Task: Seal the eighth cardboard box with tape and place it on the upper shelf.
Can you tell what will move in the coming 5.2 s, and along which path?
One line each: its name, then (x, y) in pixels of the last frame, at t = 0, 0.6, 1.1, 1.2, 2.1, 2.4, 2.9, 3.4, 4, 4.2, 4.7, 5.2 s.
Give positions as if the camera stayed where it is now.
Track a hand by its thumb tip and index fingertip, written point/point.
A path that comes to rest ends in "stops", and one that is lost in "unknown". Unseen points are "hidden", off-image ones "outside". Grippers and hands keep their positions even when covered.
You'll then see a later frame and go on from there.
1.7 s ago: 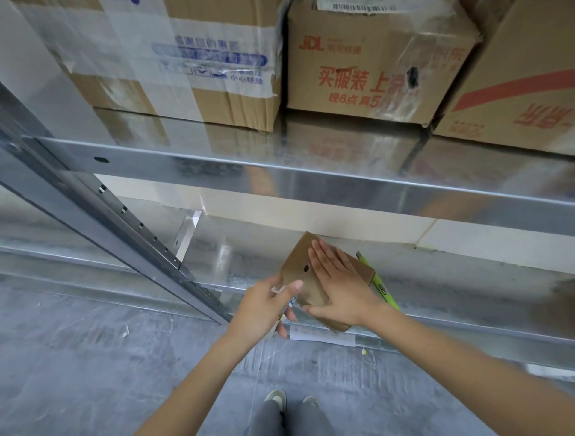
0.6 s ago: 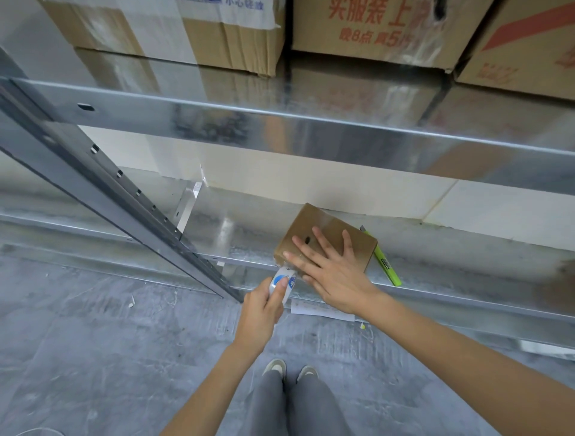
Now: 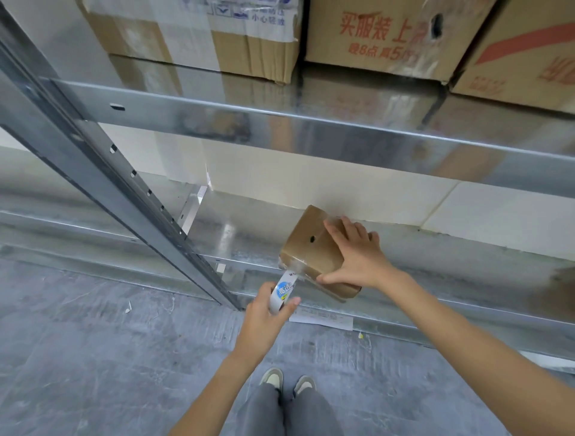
small brown cardboard box with shipping label: (323, 253) (314, 269) (309, 272) (307, 266) (309, 254) (309, 255) (301, 275) (304, 275) (295, 261) (294, 261) (290, 260) (294, 255)
roll of clear tape: (283, 291) (291, 228) (296, 229) (281, 237) (255, 265) (264, 264) (310, 244) (304, 221) (266, 232) (256, 234) (235, 253) (236, 253)
left hand: (297, 296)/(286, 298) (294, 235)/(296, 230) (300, 234)/(302, 220) (290, 241)/(287, 221) (255, 266)/(259, 242) (270, 273)/(248, 242) (290, 252)/(290, 235) (283, 228)/(283, 208) (253, 238)/(257, 238) (236, 240)/(243, 232) (238, 254)/(237, 254) (253, 250)/(258, 254)
right hand: (318, 279)/(328, 219) (316, 248)/(310, 252) (293, 277)/(310, 216) (291, 275)/(313, 211) (285, 276)/(277, 235) (292, 267)/(320, 218) (292, 259)/(309, 235) (292, 242)/(299, 234) (275, 251)/(311, 213) (273, 253)/(312, 212) (278, 248)/(310, 212) (260, 265)/(265, 228)

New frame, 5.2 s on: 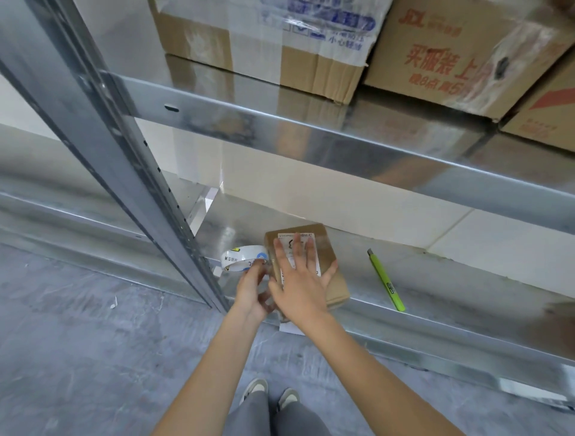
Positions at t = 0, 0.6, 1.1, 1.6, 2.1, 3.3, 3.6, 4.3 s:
small brown cardboard box with shipping label: (305, 268) (322, 269) (322, 273) (331, 271) (349, 272) (304, 266) stops
roll of clear tape: (244, 260) (334, 225) (335, 230) (290, 237) (323, 235) (293, 230) (306, 232) (298, 229)
left hand: (264, 259)/(268, 263) (328, 232)/(306, 230) (312, 221)/(309, 212) (270, 242)/(277, 228) (337, 238)/(337, 243) (271, 231)/(278, 214) (286, 253)/(286, 193) (319, 230)/(311, 224)
right hand: (270, 275)/(279, 238) (320, 257)/(332, 233) (334, 260)/(346, 235) (347, 262)/(363, 236) (341, 262)/(388, 251) (335, 267)/(344, 237) (309, 262)/(333, 238) (306, 261)/(337, 235)

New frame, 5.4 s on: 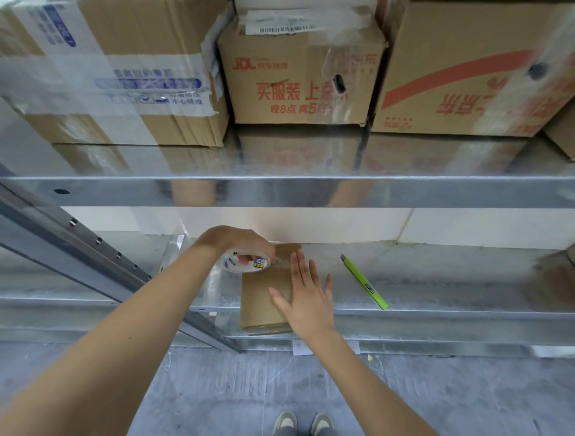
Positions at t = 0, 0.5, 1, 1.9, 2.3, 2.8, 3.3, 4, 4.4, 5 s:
roll of clear tape: (246, 258) (247, 260) (247, 260) (246, 260) (247, 260) (243, 263) (233, 271) (231, 265) (243, 302) (253, 309)
green utility knife: (364, 282) (360, 277) (340, 266) (301, 272) (302, 273) (340, 270) (352, 280) stops
left hand: (274, 264)/(257, 257) (272, 260)/(268, 259) (272, 259)/(267, 260) (276, 262)/(263, 265) (270, 260)/(265, 261) (250, 259)/(266, 250) (248, 250)/(255, 252) (248, 253)/(255, 254) (262, 292)/(272, 284) (268, 304)/(265, 294)
right hand: (272, 286)/(296, 252) (357, 283)/(370, 278) (340, 269)/(338, 277) (302, 271)/(308, 284) (305, 272)/(309, 282) (341, 272)/(336, 285) (325, 268)/(337, 252) (277, 280)/(283, 255) (272, 283)/(268, 275) (267, 297)/(262, 302)

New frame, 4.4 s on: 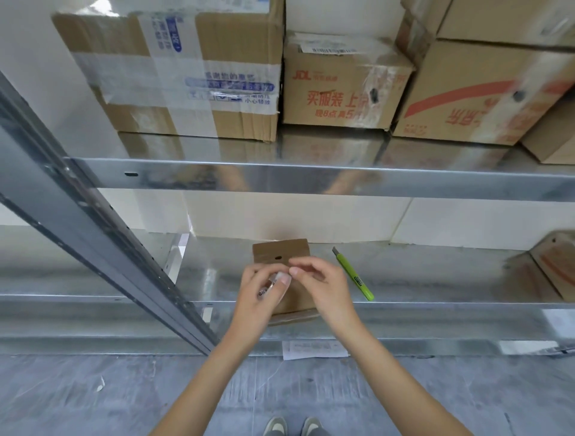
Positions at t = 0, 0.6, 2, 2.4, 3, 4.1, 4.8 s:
small brown cardboard box with shipping label: (284, 280) (284, 280) (297, 269) (300, 266) (309, 269) (298, 271) (301, 270)
roll of clear tape: (268, 286) (281, 289) (202, 269) stops
left hand: (287, 276)/(293, 270) (291, 288)/(289, 278) (215, 284)/(216, 261) (269, 267)/(265, 259) (275, 263)/(276, 257) (263, 249)/(271, 249) (262, 244)/(271, 246)
right hand: (291, 271)/(288, 263) (292, 280)/(289, 283) (311, 298)/(294, 257) (279, 238)/(287, 221) (290, 308)/(280, 275) (272, 267)/(274, 238) (316, 282)/(332, 249)

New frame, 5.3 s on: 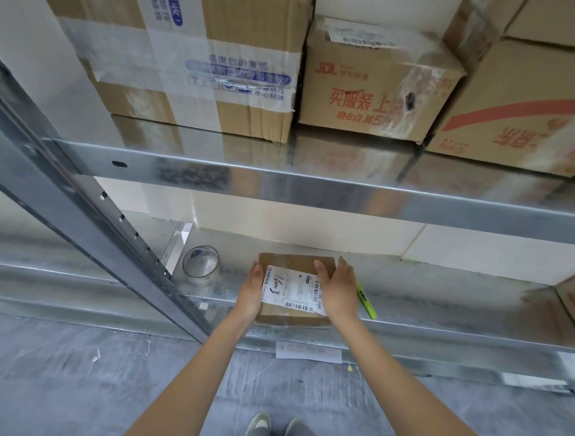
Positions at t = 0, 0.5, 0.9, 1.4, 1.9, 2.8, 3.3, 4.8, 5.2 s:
small brown cardboard box with shipping label: (296, 289) (297, 288) (298, 288) (299, 288) (294, 273) (298, 276) (301, 283) hidden hidden
left hand: (260, 264)/(271, 264) (259, 265)/(268, 258) (259, 263)/(276, 268) (250, 253)/(275, 266) (266, 237)/(278, 247) (263, 238)/(276, 252) (262, 253)/(267, 255) unknown
right hand: (318, 262)/(332, 268) (271, 269)/(275, 243) (267, 349)/(271, 307) (320, 288)/(331, 266) (304, 234)/(311, 214) (294, 271)/(297, 257) (330, 277)/(334, 277) unknown

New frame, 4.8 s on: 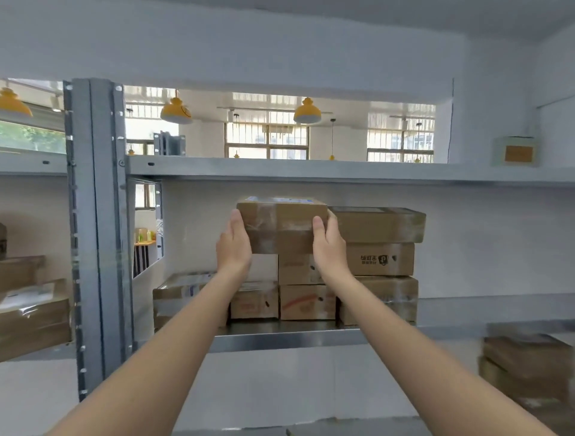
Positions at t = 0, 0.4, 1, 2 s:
small brown cardboard box with shipping label: (282, 225) (291, 228) (291, 228) (302, 226)
left hand: (233, 209)/(242, 214) (257, 216)/(258, 219) (260, 222)/(256, 221) (275, 219)/(267, 219)
right hand: (319, 217)/(327, 207) (323, 218)/(330, 210) (316, 224)/(329, 222) (324, 227)/(334, 227)

